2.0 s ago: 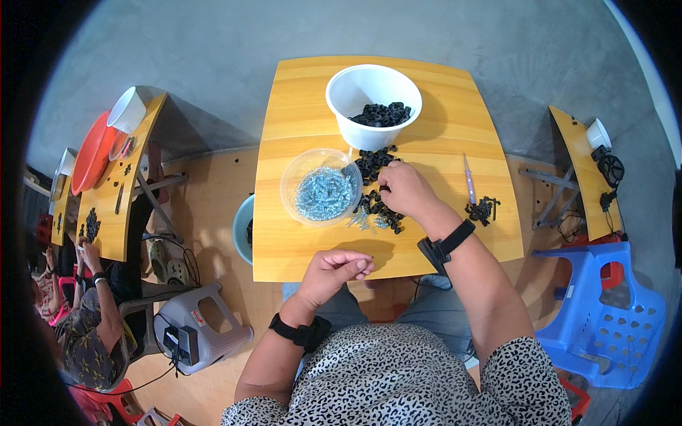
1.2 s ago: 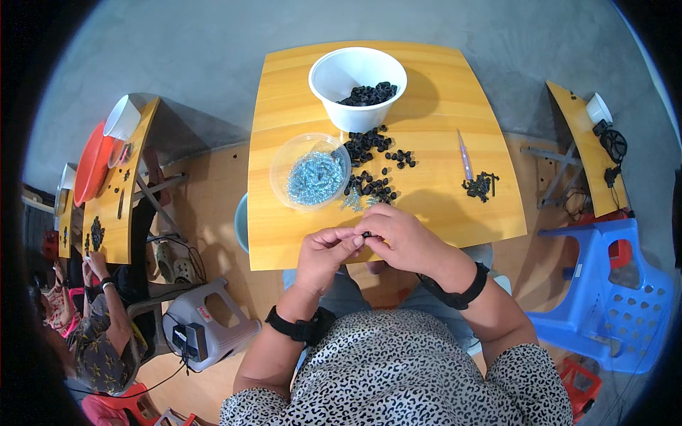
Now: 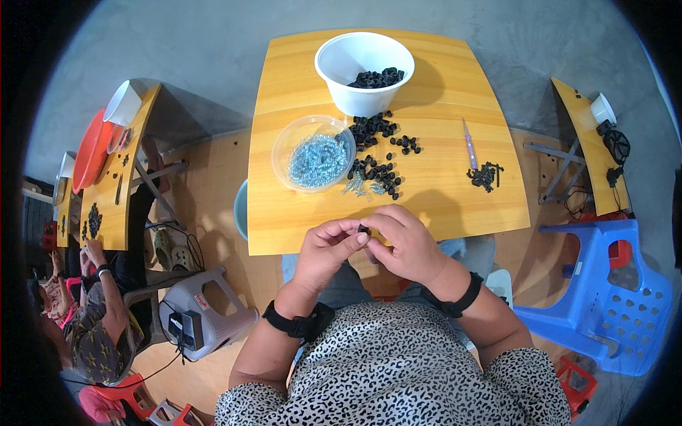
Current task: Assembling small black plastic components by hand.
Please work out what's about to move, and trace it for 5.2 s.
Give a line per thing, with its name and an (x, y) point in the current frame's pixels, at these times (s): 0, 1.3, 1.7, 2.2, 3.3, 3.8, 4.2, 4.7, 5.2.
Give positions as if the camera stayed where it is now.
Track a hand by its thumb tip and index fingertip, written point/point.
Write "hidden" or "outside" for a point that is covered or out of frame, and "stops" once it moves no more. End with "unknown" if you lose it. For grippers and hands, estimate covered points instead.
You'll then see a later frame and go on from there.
small black plastic housing: (363, 229) (350, 230) (361, 229) (371, 238) (372, 243) (372, 234) stops
left hand: (358, 237)/(363, 225) (345, 239)/(350, 229) (360, 240)/(361, 229) (371, 248)/(373, 236) (372, 253)/(376, 244) (370, 242)/(375, 234) stops
right hand: (369, 243)/(365, 225) (374, 209)/(378, 208) (381, 229)/(384, 225) (384, 245)/(388, 241) (379, 244)/(375, 236) (375, 256)/(377, 231) (373, 255)/(373, 236) (375, 251)/(377, 231) (372, 250)/(377, 230)

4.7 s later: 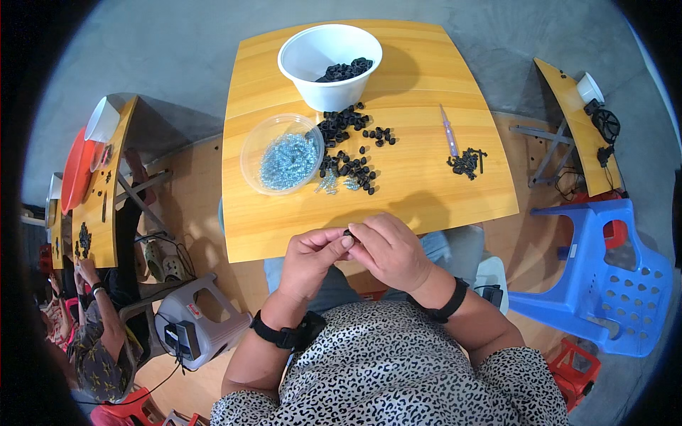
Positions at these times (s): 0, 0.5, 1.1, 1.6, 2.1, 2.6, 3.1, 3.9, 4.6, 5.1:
small black plastic plunger: hidden hidden hidden (370, 191) (370, 191) (370, 191) (374, 190) (369, 205) (363, 223) (353, 233)
right hand: (353, 250)/(353, 230) (350, 249)/(352, 229) (354, 255)/(346, 231) (355, 256)/(348, 230) (357, 257)/(349, 234) (384, 222)/(382, 208) (378, 200)/(383, 190) (381, 207)/(380, 204) (368, 223)/(356, 219) (360, 237)/(357, 229)

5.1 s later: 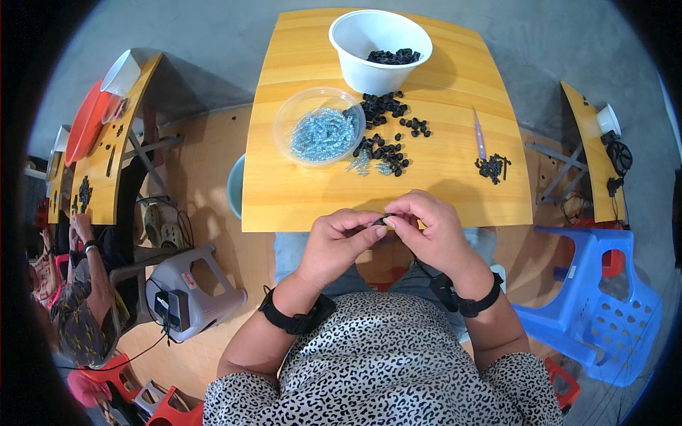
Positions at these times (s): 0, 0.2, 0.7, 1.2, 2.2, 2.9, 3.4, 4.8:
left hand: (379, 232)/(382, 221) (382, 233)/(385, 222) (383, 234)/(386, 223) (378, 231)/(380, 220) (382, 232)/(385, 222) (379, 234)/(379, 231) (376, 235)/(379, 234) (287, 262)/(288, 266)
right hand: (390, 222)/(388, 213) (390, 223)/(388, 216) (391, 226)/(388, 214) (389, 236)/(385, 206) (389, 237)/(389, 205) (383, 243)/(379, 216) (380, 243)/(379, 217) (359, 257)/(357, 241)

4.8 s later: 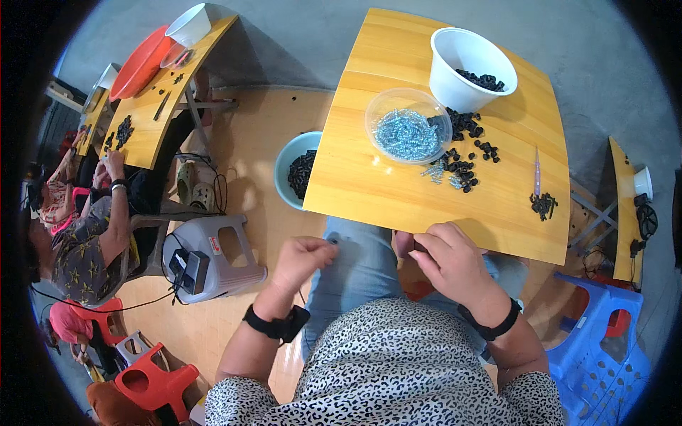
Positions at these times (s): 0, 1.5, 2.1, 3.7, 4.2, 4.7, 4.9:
tangled metal springs: hidden (453, 182) hidden hidden (437, 185) (433, 194) (429, 195)
left hand: (335, 250)/(333, 255) (424, 209)/(426, 205) (421, 213)/(425, 206) (421, 213)/(425, 206) (423, 201)/(426, 191) (430, 202)/(429, 197) (428, 202)/(427, 196)
right hand: (417, 260)/(419, 245) (464, 201)/(465, 202) (452, 190)/(453, 191) (447, 194)/(450, 193) stops

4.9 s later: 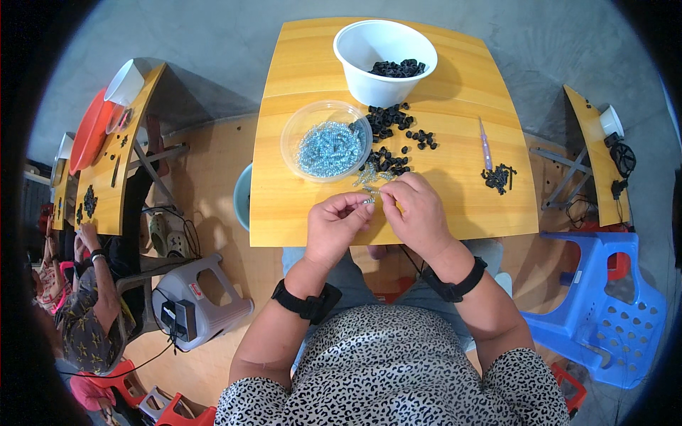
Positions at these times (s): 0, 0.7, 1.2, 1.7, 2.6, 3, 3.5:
small metal spring: (376, 193) (387, 195) (395, 196) (423, 193) (419, 196) (399, 199) (397, 202)
left hand: (369, 208)/(368, 202) (359, 199)/(357, 189) (354, 203)/(356, 199) (361, 210)/(361, 204) (395, 221)/(394, 216) (393, 212)/(392, 203) (395, 213)/(392, 206)
right hand: (387, 199)/(388, 196) (398, 201)/(397, 197) (405, 204)/(405, 201) (432, 201)/(432, 196) (427, 199)/(427, 196) (410, 202)/(410, 199) (405, 206)/(406, 205)

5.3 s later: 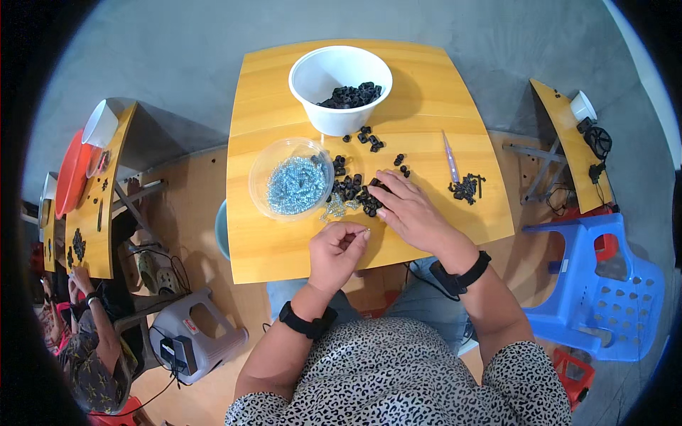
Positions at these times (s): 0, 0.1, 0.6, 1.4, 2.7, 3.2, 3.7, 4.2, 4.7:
small metal spring: (367, 230) (366, 228) (375, 226) (392, 222) (386, 241) (365, 260) (364, 268) hidden hidden
small black plastic housing: hidden hidden hidden hidden (367, 254) (359, 262) (361, 270) (360, 264) (357, 254)
left hand: (364, 237)/(362, 235) (363, 236)/(361, 234) (360, 234)/(361, 232) (366, 218)/(362, 216) (357, 248)/(354, 248) (361, 272)/(354, 265) (360, 282)/(359, 270) (359, 277)/(362, 264) (357, 262)/(360, 250)
right hand: (381, 213)/(374, 191) (386, 212)/(380, 191) (368, 234)/(366, 226) (399, 226)/(400, 220) (394, 240)/(395, 236) (371, 263)/(372, 256) (372, 269)/(373, 265) (370, 270)/(367, 263) (364, 275)/(358, 248)

